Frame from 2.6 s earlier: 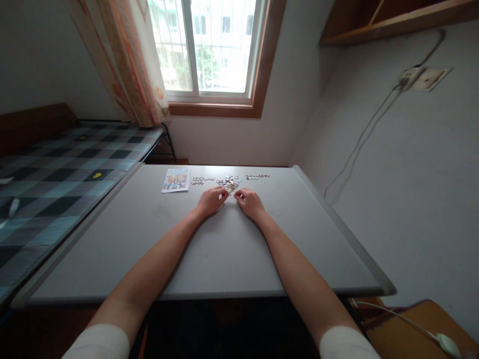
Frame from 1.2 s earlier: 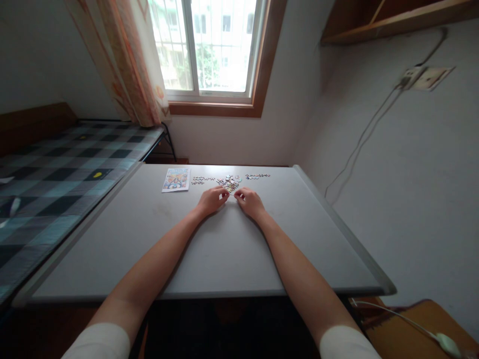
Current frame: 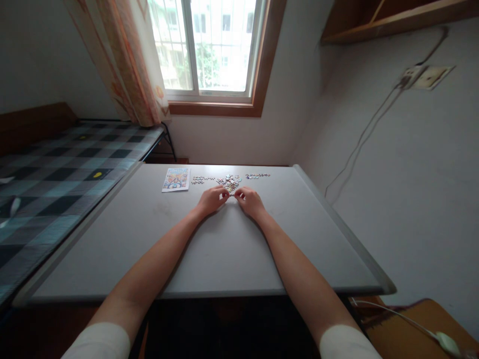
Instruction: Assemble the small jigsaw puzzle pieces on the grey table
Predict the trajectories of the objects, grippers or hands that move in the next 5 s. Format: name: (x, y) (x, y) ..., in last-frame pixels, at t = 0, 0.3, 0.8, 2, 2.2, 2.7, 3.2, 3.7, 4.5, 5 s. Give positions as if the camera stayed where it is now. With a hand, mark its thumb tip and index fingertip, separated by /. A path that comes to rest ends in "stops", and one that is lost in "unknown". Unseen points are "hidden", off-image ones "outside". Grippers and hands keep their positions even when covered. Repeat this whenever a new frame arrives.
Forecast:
small jigsaw puzzle piece: (232, 194) (232, 194) (232, 195) (245, 191) (254, 188) (262, 182) (263, 179) stops
right hand: (236, 197)/(234, 197) (236, 197)/(235, 198) (236, 196)/(235, 197) (241, 197)/(243, 195) (250, 192)/(252, 191) (256, 186)/(262, 184) (255, 184)/(262, 181) stops

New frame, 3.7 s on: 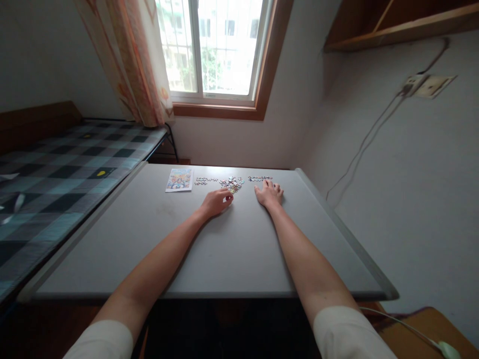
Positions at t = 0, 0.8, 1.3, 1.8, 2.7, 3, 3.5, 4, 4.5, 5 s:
right hand: (257, 186)/(265, 181) (256, 186)/(264, 180) (256, 186)/(264, 180) (257, 186)/(264, 179) (238, 187)/(239, 184) (239, 187)/(239, 186) (238, 188)/(238, 188) (243, 189)/(241, 188) (242, 193)/(238, 192) (241, 194)/(237, 193)

